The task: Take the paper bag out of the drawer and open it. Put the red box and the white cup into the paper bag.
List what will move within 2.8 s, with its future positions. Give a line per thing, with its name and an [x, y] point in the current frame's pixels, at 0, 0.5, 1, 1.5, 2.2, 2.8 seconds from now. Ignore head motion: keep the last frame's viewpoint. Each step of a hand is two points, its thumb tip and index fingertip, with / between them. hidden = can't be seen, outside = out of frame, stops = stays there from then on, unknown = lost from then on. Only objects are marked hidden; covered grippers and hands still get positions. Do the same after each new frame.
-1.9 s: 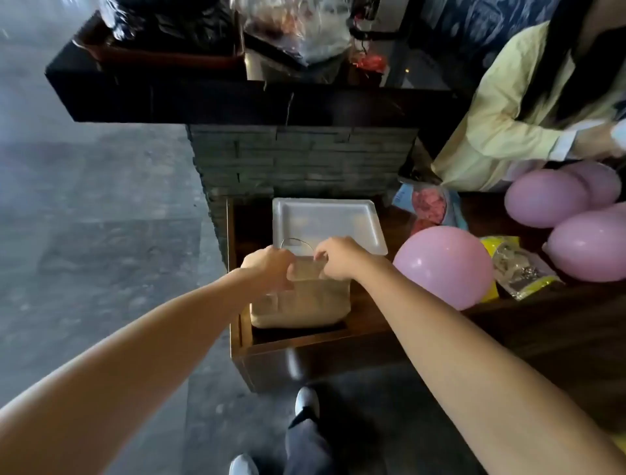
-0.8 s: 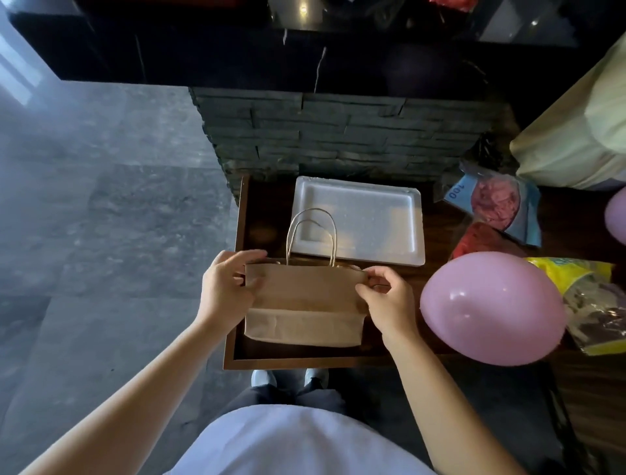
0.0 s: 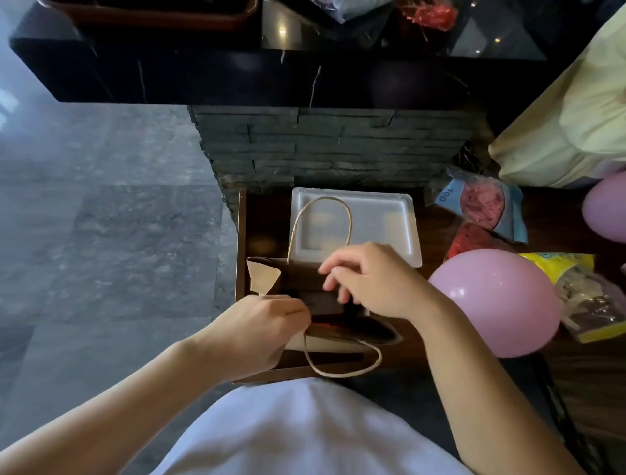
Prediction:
brown paper bag: [318, 309] [324, 309] [333, 329] [324, 320] [320, 319] [319, 318]
red box: [321, 305] [317, 318] [319, 315] [321, 313] [344, 301] [329, 313]
left hand: [278, 335]/[297, 332] [280, 362]/[303, 355] [320, 360]/[312, 360] [313, 336]/[303, 331] [306, 326]/[299, 324] [305, 289]/[319, 316]
right hand: [333, 266]/[314, 269] [336, 331]/[314, 277] [340, 321]/[340, 313] [319, 301]/[317, 288] [358, 320]/[362, 281] [350, 300]/[352, 273]

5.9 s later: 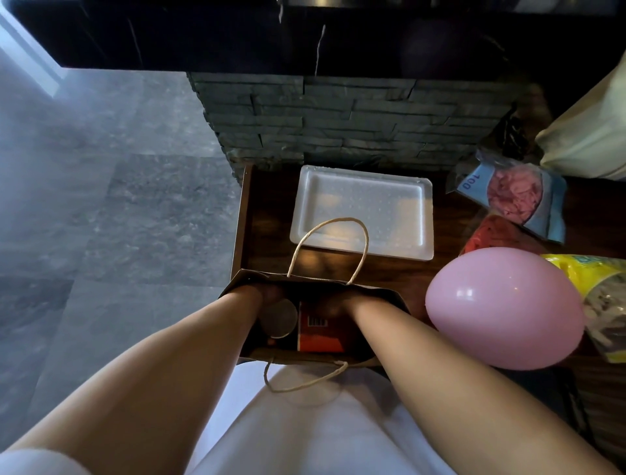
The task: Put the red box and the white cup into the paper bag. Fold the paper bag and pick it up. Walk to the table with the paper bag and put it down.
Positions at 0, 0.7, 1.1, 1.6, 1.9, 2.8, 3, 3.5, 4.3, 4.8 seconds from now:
brown paper bag: [311, 318] [309, 304] [306, 315] [304, 313] [303, 321] [304, 308] [304, 306] [309, 302] [322, 309] outside
left hand: [304, 296]/[291, 305] [194, 326]/[212, 294] [244, 343]/[266, 306] [253, 320]/[253, 262] [266, 284]/[256, 305] [261, 306]/[264, 296] [256, 307]/[268, 295] [273, 303]/[275, 294] [274, 307]/[290, 281] outside
right hand: [306, 308]/[310, 300] [411, 383]/[413, 330] [354, 351]/[355, 321] [362, 329]/[393, 273] [356, 300]/[363, 302] [358, 315]/[354, 309] [357, 318]/[354, 311] [346, 304]/[340, 304] [363, 308]/[360, 300] outside

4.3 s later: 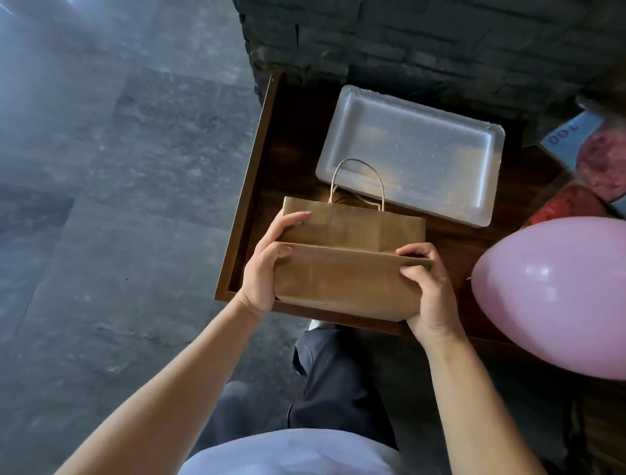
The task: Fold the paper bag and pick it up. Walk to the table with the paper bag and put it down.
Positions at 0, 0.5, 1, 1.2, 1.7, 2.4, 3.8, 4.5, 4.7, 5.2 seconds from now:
brown paper bag: [349, 261] outside hidden hidden hidden hidden hidden hidden hidden hidden
left hand: [289, 247]/[313, 218] outside unknown
right hand: [401, 268]/[399, 256] outside unknown

